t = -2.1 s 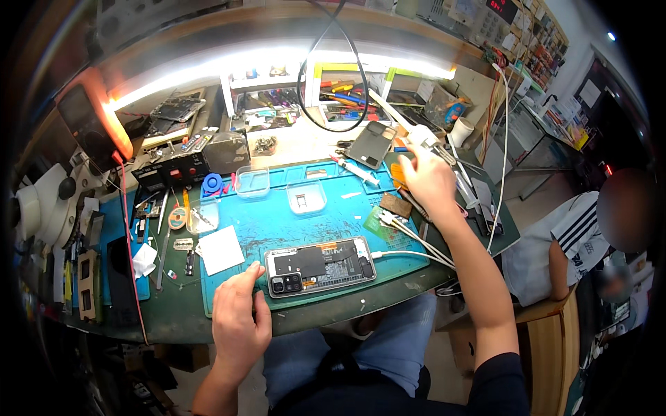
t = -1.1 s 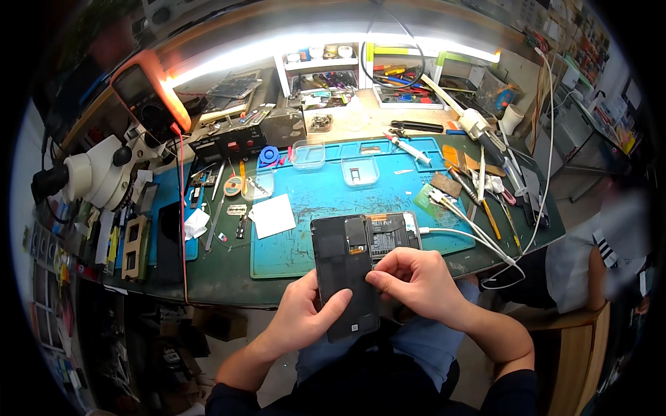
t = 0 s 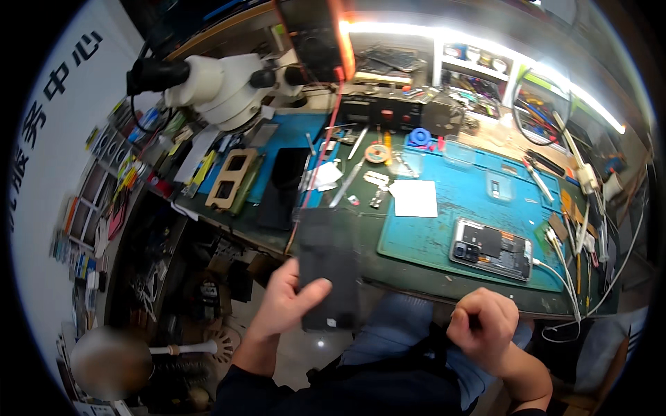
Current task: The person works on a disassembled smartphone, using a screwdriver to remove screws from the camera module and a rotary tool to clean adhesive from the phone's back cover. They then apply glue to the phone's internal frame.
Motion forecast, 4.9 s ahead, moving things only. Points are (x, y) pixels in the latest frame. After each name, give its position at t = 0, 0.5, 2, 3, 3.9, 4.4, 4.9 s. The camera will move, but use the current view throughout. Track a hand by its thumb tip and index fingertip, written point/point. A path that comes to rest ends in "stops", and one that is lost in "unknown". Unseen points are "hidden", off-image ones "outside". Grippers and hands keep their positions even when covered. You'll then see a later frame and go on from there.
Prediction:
dark gray phone back cover: (329, 268) (212, 265) (397, 244) (397, 244) (365, 289) (361, 269) (367, 251)
green corded rotary tool: (246, 187) (246, 187) (404, 346) (466, 335) (464, 315) (470, 306) (472, 302)
left hand: (324, 283)/(329, 262) (213, 271)/(204, 238) (374, 286)/(400, 289) (367, 276)/(345, 223) (339, 318)/(344, 289) (330, 288)/(340, 254) (337, 259)/(362, 223)
right hand: (450, 309)/(456, 310) (248, 198)/(267, 184) (394, 368)/(397, 339) (447, 355)/(465, 320) (478, 339)/(469, 310) (486, 328)/(476, 303) (491, 324)/(476, 298)

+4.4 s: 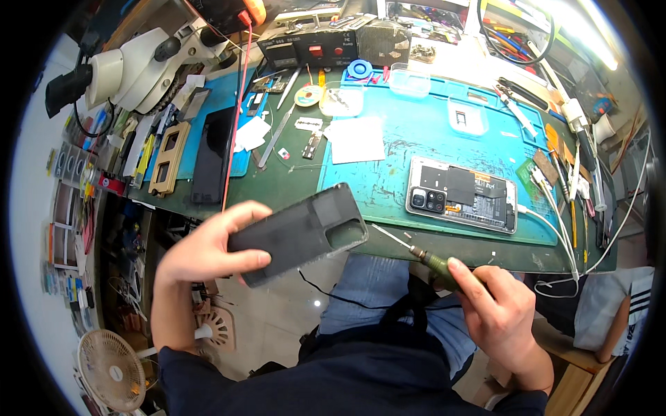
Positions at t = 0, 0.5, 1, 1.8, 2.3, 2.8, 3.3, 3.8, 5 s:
dark gray phone back cover: (299, 234) (306, 212) (306, 213) (308, 217) (308, 238) (306, 241) (309, 236) (312, 236) (317, 237)
green corded rotary tool: (442, 268) (444, 264) (440, 269) (438, 280) (430, 290) (426, 287) (426, 285) (412, 294) (419, 293)
left hand: (270, 261)/(281, 218) (274, 225)/(301, 179) (276, 225)/(303, 180) (278, 227)/(300, 184) (280, 261)/(288, 216) (284, 266)/(286, 218) (284, 261)/(287, 214) (287, 263)/(290, 215) (291, 264)/(294, 217)
right hand: (466, 292)/(449, 264) (472, 287)/(449, 258) (470, 293)/(444, 264) (465, 303)/(441, 276) (452, 315)/(434, 286) (446, 317)/(433, 286) (444, 313)/(436, 281) (432, 319)/(417, 289) (433, 321)/(425, 293)

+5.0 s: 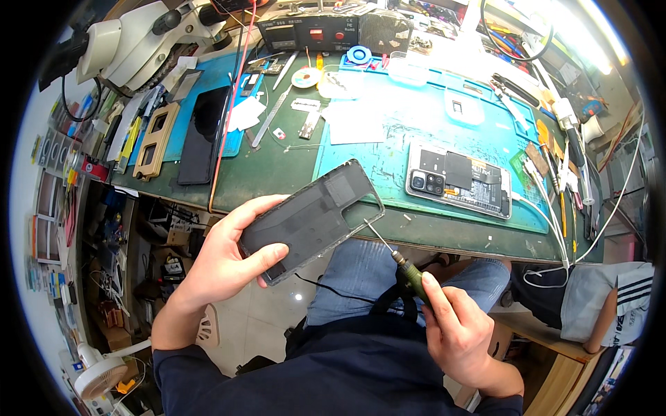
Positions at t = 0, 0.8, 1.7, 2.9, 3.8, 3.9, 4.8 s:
dark gray phone back cover: (311, 220) (314, 218) (317, 214) (325, 182) stops
green corded rotary tool: (415, 279) (412, 280) (404, 285) (392, 325) (431, 255) (431, 253) (405, 270)
left hand: (285, 249)/(286, 200) (289, 247)/(288, 196) (294, 243)/(291, 192) (311, 285)/(307, 277) (294, 259)/(249, 189) (309, 246)/(261, 179) (316, 255)/(253, 196)
right hand: (429, 307)/(422, 278) (426, 308)/(419, 278) (413, 312)/(409, 283) (404, 344)/(393, 309) (440, 290)/(440, 244) (442, 288)/(440, 242) (421, 300)/(414, 263)

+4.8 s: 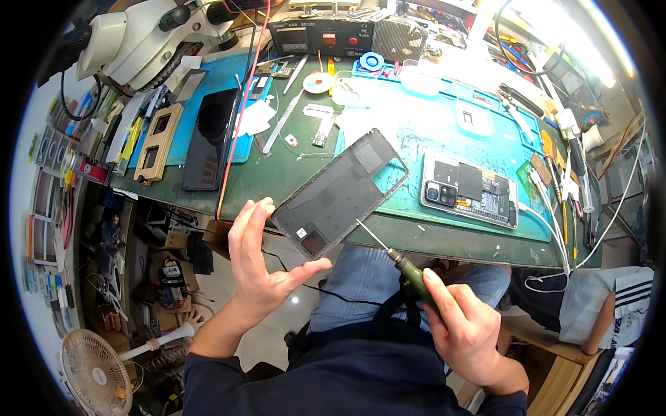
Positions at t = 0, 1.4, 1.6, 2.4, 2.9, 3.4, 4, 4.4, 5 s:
dark gray phone back cover: (339, 194) (340, 196) (339, 195) (340, 195) (330, 166) (337, 187) stops
green corded rotary tool: (415, 279) (414, 278) (411, 282) (402, 293) (440, 286) (439, 288) (410, 291) (413, 278) (407, 288)
left hand: (326, 264)/(265, 205) (327, 266)/(252, 198) (327, 265)/(252, 199) (327, 265)/(254, 196) (267, 181)/(248, 141) (355, 160)/(358, 114) (362, 164)/(367, 107) stops
right hand: (429, 307)/(426, 272) (425, 311)/(421, 278) (424, 312)/(420, 280) (416, 316)/(412, 283) (433, 311)/(449, 272) (441, 311)/(445, 277) (423, 313)/(412, 287) (429, 302)/(422, 272) (423, 309)/(412, 282)

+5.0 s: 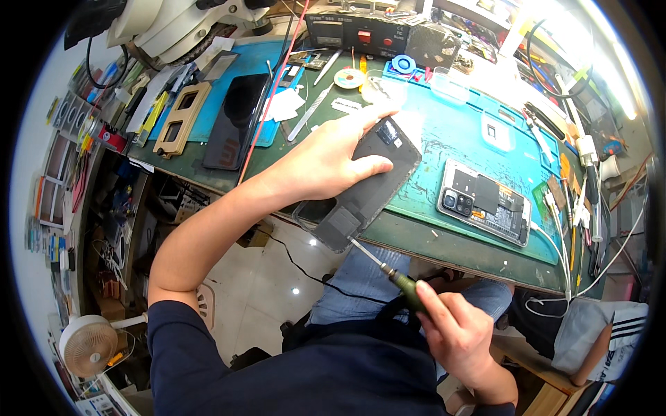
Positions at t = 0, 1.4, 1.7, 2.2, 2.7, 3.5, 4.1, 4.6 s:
dark gray phone back cover: (360, 185) (339, 207) (339, 208) (340, 208) (341, 207) (341, 208) (341, 208) (381, 178)
green corded rotary tool: (412, 291) (433, 278) (432, 278) (418, 284) (424, 282) (412, 290) (406, 289) (463, 288)
left hand: (380, 164)/(394, 109) (362, 201)/(392, 145) (362, 202)/(391, 147) (363, 201)/(393, 147) (366, 200)/(394, 145) (366, 199)/(394, 145) (365, 193)/(393, 141) (394, 138)/(398, 97)
right hand: (424, 314)/(418, 286) (443, 309)/(446, 273) (439, 311)/(442, 275) (428, 315)/(431, 280) (426, 317)/(429, 282) (420, 320)/(421, 286) (403, 327)/(404, 291) (461, 311)/(469, 275)

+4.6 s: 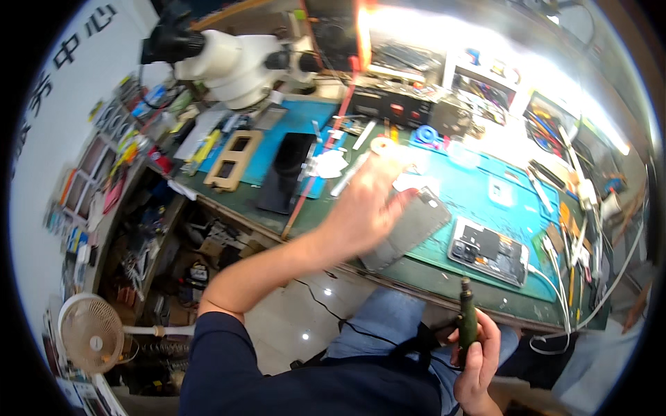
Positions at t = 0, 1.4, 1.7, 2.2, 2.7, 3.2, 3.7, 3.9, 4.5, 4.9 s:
dark gray phone back cover: (404, 229) (404, 229) (404, 229) (404, 229) (404, 229) (404, 229) (384, 232) (382, 231) (377, 231) (363, 230)
green corded rotary tool: (467, 324) (205, 158) stops
black hot air gun with hose: hidden hidden hidden hidden hidden (559, 198) (518, 193) (505, 191) (484, 205) (469, 217)
left hand: (415, 201)/(419, 167) (183, 184)/(167, 163) (216, 222)/(213, 211) (288, 246)/(281, 223) (402, 72)/(401, 39) (386, 286)/(358, 226) (368, 291)/(343, 223) (368, 289)/(343, 223) (369, 291)/(346, 222) (362, 286)/(336, 217)
right hand: (465, 342)/(472, 312) outside unknown

